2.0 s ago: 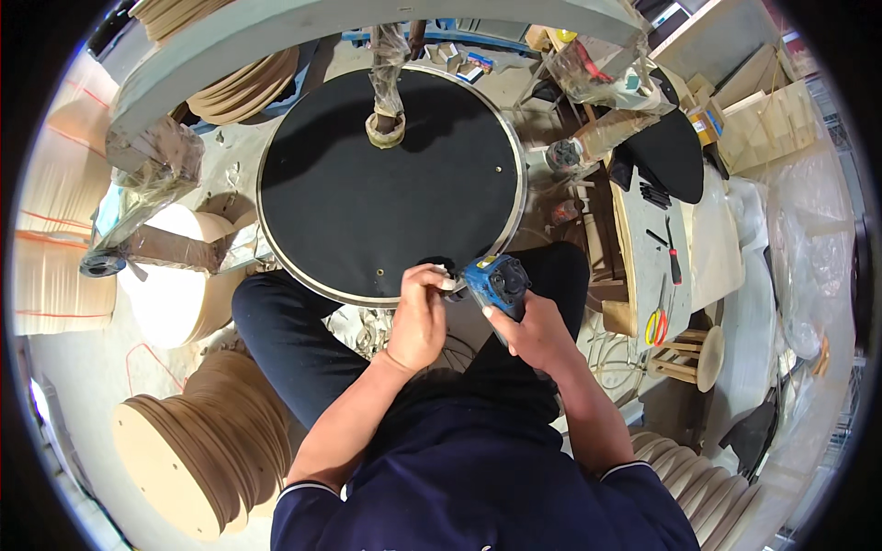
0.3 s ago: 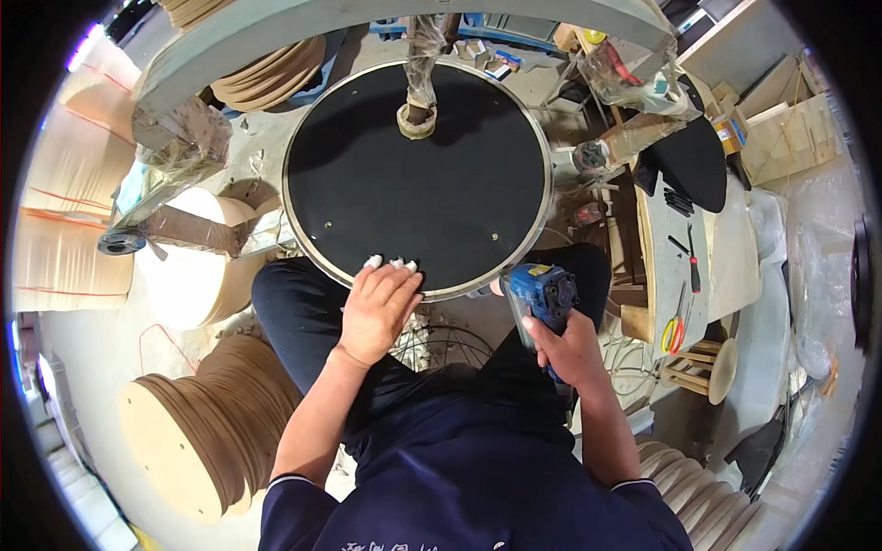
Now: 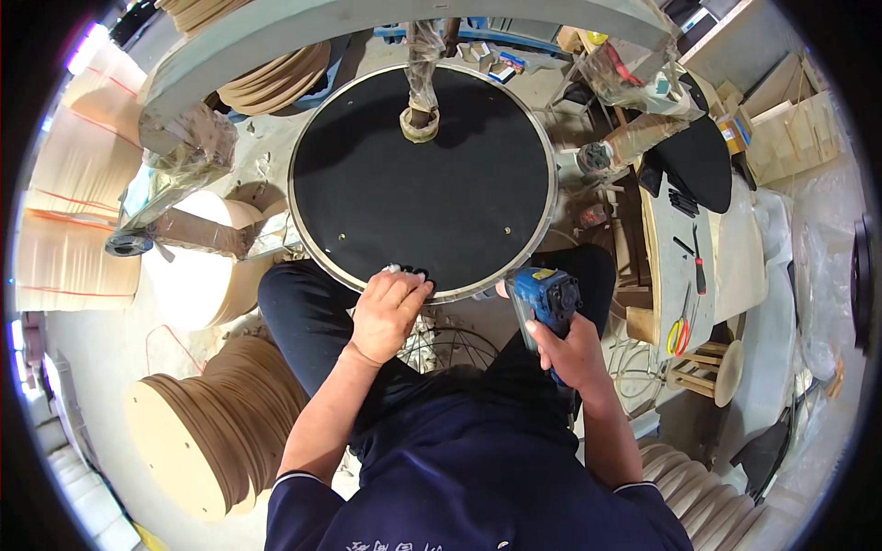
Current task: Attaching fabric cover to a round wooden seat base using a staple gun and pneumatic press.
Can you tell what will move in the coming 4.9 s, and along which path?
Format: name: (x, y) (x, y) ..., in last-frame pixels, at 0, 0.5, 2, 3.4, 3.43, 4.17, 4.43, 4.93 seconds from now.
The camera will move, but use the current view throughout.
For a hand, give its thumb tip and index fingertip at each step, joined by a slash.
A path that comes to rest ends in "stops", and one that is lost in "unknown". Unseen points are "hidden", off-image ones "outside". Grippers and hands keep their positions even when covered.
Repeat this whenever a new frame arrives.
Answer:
blue pneumatic staple gun: (546, 302) (554, 291) (523, 292) (528, 292) (529, 292) (557, 297) (540, 301) (539, 303)
left hand: (419, 299)/(428, 283) (425, 307)/(432, 289) (449, 326)/(462, 294) (431, 322)/(442, 301) (433, 323)/(445, 302) (407, 297)/(412, 275) (386, 293)/(394, 271) (407, 302)/(417, 285)
right hand: (529, 324)/(537, 333) (538, 314)/(541, 317) (508, 318)/(521, 328) (511, 316)/(520, 323) (512, 316)/(522, 321) (539, 317)/(543, 324) (525, 323)/(533, 332) (520, 327)/(531, 336)

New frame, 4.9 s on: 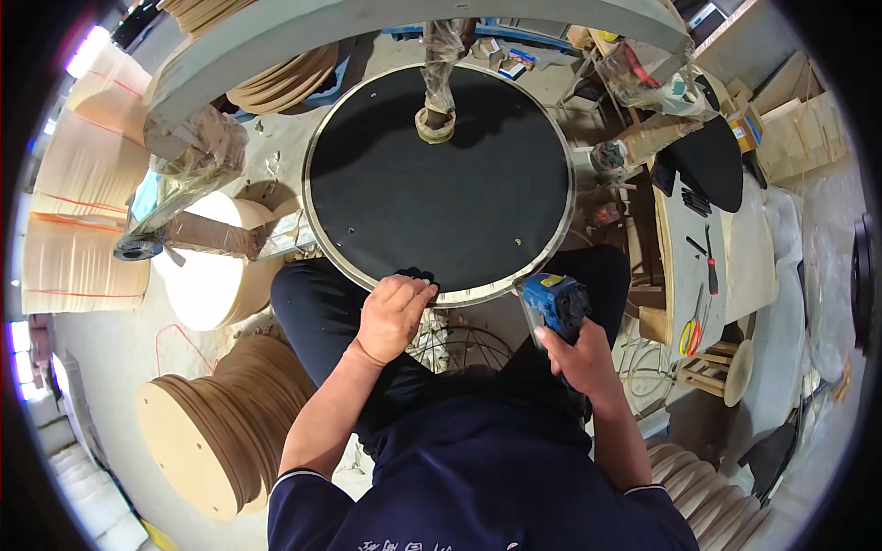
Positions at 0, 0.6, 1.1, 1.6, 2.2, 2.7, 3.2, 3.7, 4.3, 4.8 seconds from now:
blue pneumatic staple gun: (555, 306) (571, 284) (551, 289) (537, 294) (536, 296) (550, 292) (534, 295) (591, 294) (663, 310) (683, 283)
left hand: (423, 304)/(434, 286) (428, 320)/(442, 292) (446, 319)/(459, 290) (471, 321)/(481, 285) (474, 307)/(472, 260) (411, 292)/(404, 258) (427, 307)/(419, 278) (430, 322)/(434, 294) (359, 281)/(341, 256) (360, 281)/(344, 256)
right hand: (537, 330)/(547, 338) (554, 305)/(560, 312) (536, 313)/(546, 316) (523, 319)/(536, 324) (522, 322)/(534, 329) (533, 315)/(542, 319) (521, 318)/(532, 326) (575, 308)/(578, 313) (651, 324)/(654, 312) (670, 300)/(687, 287)

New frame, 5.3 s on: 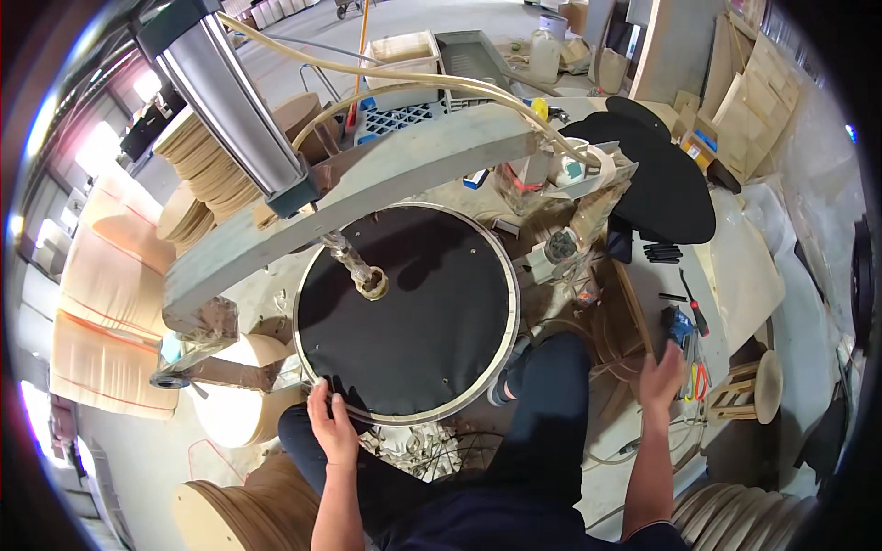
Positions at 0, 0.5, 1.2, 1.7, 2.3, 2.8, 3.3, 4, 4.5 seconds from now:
round beige seat cushion with black fabric underside: (407, 311) (408, 323) (424, 323) (429, 318) (463, 342) (457, 382) (465, 390) (493, 389) (503, 382)
left hand: (337, 397)/(325, 382) (336, 346)/(310, 336) (355, 341)/(324, 331) (361, 331)/(329, 317) (347, 329)/(350, 325) (332, 335)/(348, 334) (332, 364)/(348, 361) (383, 410)/(378, 385) (434, 475)/(418, 448)
right hand: (650, 358)/(669, 341) (532, 309)/(541, 290) (497, 247)/(512, 242) (510, 237)/(529, 245) (574, 346)/(580, 353) (584, 372)/(586, 369) (594, 366)/(580, 376) (625, 397)/(612, 394) (634, 400)/(624, 393)

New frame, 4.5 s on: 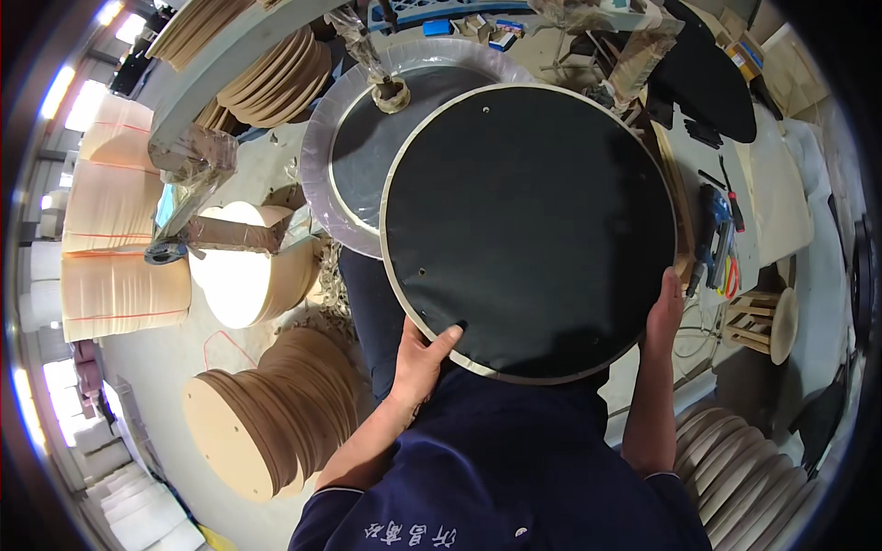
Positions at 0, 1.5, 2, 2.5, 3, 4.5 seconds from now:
round beige seat cushion with black fabric underside: (529, 231) (529, 247) (665, 224) (741, 202) (619, 281) (585, 262)
left hand: (453, 327)/(435, 297) (381, 173)/(399, 179) (456, 110)/(476, 104) (436, 50)/(491, 48) (489, 125)/(498, 116) (492, 152)/(489, 134)
right hand: (669, 272)/(656, 264) (641, 315)/(619, 305) (715, 361)/(708, 330) (766, 394)/(766, 342) (720, 318)/(698, 298) (655, 275)/(688, 261)

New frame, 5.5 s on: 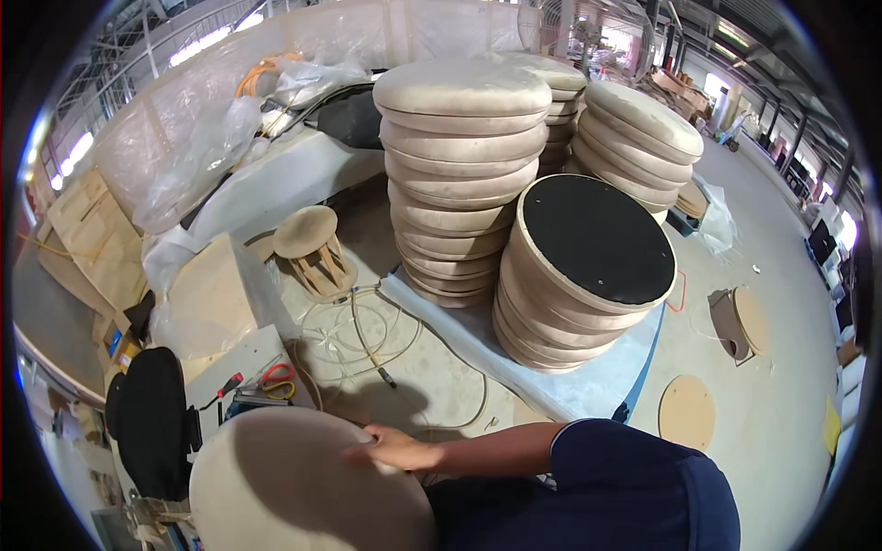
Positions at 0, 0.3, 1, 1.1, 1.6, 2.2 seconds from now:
round beige seat cushion with black fabric underside: (311, 493) (353, 422) (605, 250) (607, 248) (605, 241) (596, 233)
left hand: outside (265, 537)/(271, 517) (403, 415)/(399, 386) (387, 433)/(386, 415) (391, 461)/(387, 449) (396, 470)/(388, 457)
right hand: (348, 451)/(360, 444) (437, 368)/(436, 371) (627, 323)/(610, 334) (610, 328)/(593, 352) (660, 289)/(634, 306) (650, 274)/(633, 302)

